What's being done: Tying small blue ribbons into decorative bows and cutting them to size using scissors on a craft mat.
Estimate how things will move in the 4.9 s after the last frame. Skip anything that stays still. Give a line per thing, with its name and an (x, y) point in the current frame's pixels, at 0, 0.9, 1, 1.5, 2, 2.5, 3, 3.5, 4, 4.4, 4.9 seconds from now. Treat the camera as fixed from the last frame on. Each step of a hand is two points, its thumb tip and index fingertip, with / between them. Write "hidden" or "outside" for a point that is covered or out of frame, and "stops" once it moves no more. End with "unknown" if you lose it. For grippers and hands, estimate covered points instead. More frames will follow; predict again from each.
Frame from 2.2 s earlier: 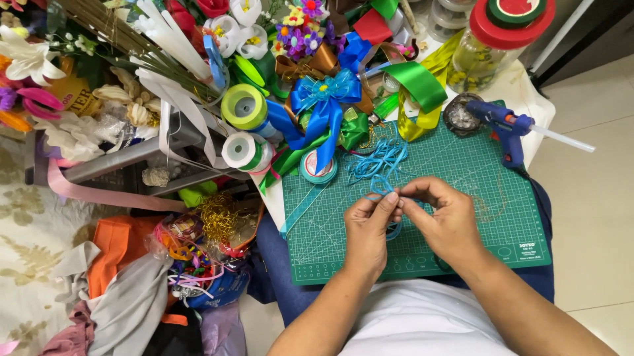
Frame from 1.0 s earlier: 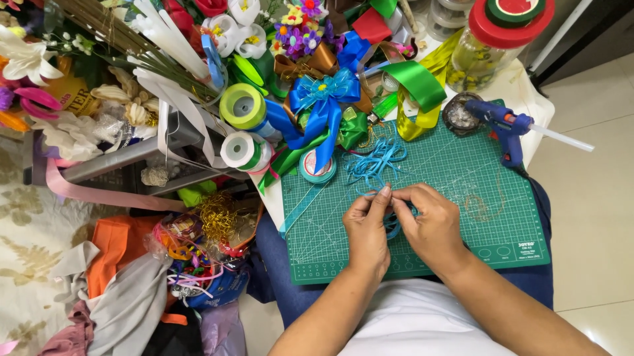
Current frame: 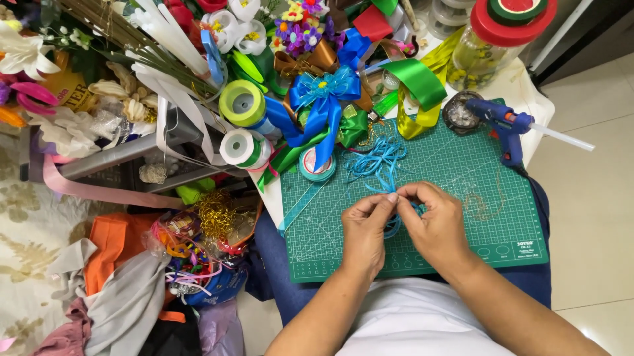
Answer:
small light blue ribbon bow: (388, 188) (363, 183) (370, 187) (383, 188) (402, 213) (395, 215) (398, 214) (397, 214) (408, 196) (403, 183) (410, 186)
left hand: (396, 194)/(395, 196) (363, 179)/(365, 180) (367, 180)/(370, 181) (389, 196)/(387, 201) (392, 223)/(391, 227) (395, 224)/(393, 230) (401, 218)/(398, 223) (403, 220)/(404, 219) (391, 207)/(396, 206) (394, 199)/(395, 197) (398, 199)/(400, 195)
right hand: (401, 194)/(397, 196) (388, 218)/(392, 196) (385, 217)/(387, 196) (420, 198)/(418, 195) (404, 235)/(389, 197) (405, 229)/(399, 225) (410, 217)/(404, 215) (412, 215)/(406, 214) (428, 208)/(430, 203) (413, 219)/(412, 220) (427, 203)/(421, 208)

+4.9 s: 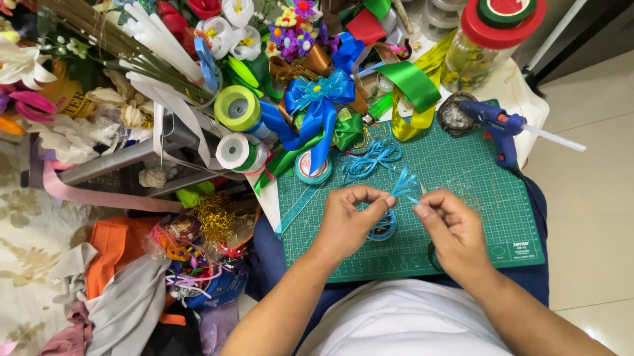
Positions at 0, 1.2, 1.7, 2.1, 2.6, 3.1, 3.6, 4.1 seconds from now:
small light blue ribbon bow: (402, 188) (400, 190) (389, 200) (379, 201) (372, 198) (342, 188) (322, 198) (341, 199)
left hand: (391, 200)/(393, 197) (390, 206)/(390, 202) (384, 207)/(383, 205) (366, 210)/(367, 209) (356, 209)/(359, 206) (332, 200)/(330, 202) (316, 209)/(315, 213) (333, 210)/(333, 213)
right hand: (420, 205)/(414, 209) (420, 211)/(416, 228) (407, 226)/(403, 242) (439, 233)/(435, 223) (518, 206)/(520, 198) (529, 201)/(529, 196) (525, 193)/(526, 186) (593, 54)/(598, 43)

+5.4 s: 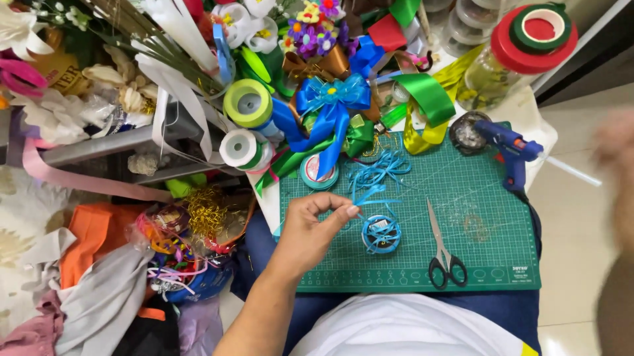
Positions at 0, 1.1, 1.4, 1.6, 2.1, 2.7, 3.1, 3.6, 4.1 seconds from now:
small light blue ribbon bow: (368, 199) (398, 218) (399, 217) (400, 217) (400, 218) (399, 219) (395, 217) (393, 219) (397, 222)
left hand: (356, 208)/(357, 209) (382, 228)/(381, 232) (384, 228)/(384, 234) (384, 227)/(384, 233) (386, 227)/(384, 233) (386, 230)/(386, 235) stops

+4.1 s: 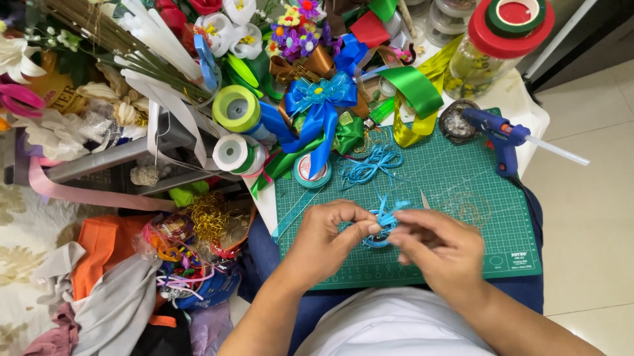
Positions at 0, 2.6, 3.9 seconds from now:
small light blue ribbon bow: (384, 217) (373, 231) (382, 185)
left hand: (378, 226)/(376, 230) (351, 238)/(354, 235) (374, 196)/(375, 199)

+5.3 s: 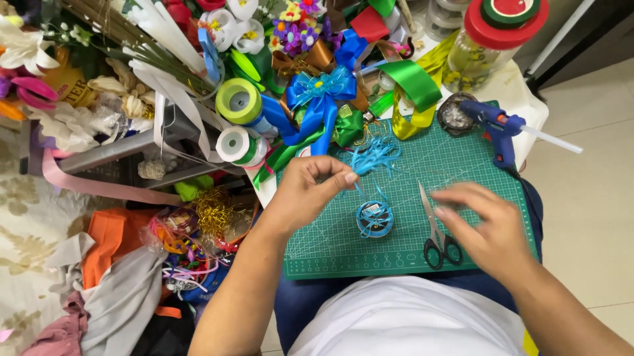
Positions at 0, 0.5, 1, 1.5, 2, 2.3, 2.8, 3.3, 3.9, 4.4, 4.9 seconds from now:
small light blue ribbon bow: (368, 163) (390, 203) (403, 240) (404, 241) (400, 235) (390, 226) (375, 216) (360, 208) (337, 197) (317, 190) (306, 186)
thin metallic wire: hidden hidden (398, 198) (401, 192) (406, 188) (407, 189) (410, 184) (410, 183) (407, 180) (408, 178) (411, 176)
left hand: (355, 175)/(354, 180) (370, 209)/(371, 211) (387, 238)/(383, 243) (388, 240)/(384, 244) (384, 236)/(381, 240) (375, 229)/(372, 233) (358, 220)/(357, 223) (344, 211)/(343, 214) (318, 201)/(319, 206) (300, 195)/(301, 199) (286, 190)/(288, 193)
right hand: (438, 211)/(433, 198) (391, 207)/(394, 210) (404, 172)/(398, 172) (410, 157)/(406, 154) (420, 153)/(417, 151) (427, 169)/(426, 167) (440, 171)/(440, 168) (446, 173)/(446, 171) (451, 178)/(451, 179) stops

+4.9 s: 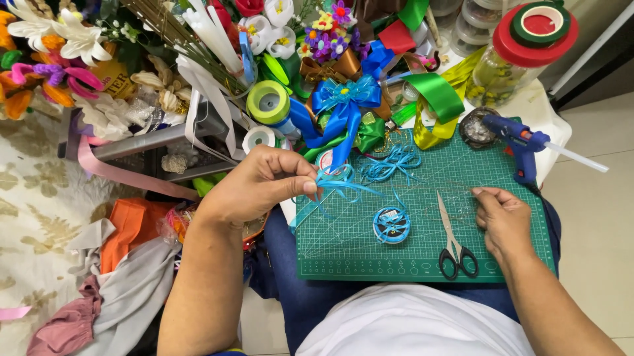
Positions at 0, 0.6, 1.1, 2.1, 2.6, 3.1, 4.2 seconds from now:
small light blue ribbon bow: (335, 184) (326, 180) (322, 181) (373, 202) (375, 199) (384, 196) (413, 205)
thin metallic wire: (430, 186) (433, 187) (436, 188) hidden hidden (488, 180) (403, 221)
left hand: (316, 186)/(317, 190) (307, 182)/(310, 188) (302, 184)/(304, 191) (355, 207)/(354, 210) (361, 203)/(360, 207) (368, 201)/(366, 205) (394, 211)/(393, 213)
right hand: (475, 190)/(474, 191) (479, 190)/(478, 192) (480, 189)/(481, 194) (444, 184)/(444, 184) (442, 182)/(443, 183) (487, 190)/(486, 194) (409, 225)/(407, 223)

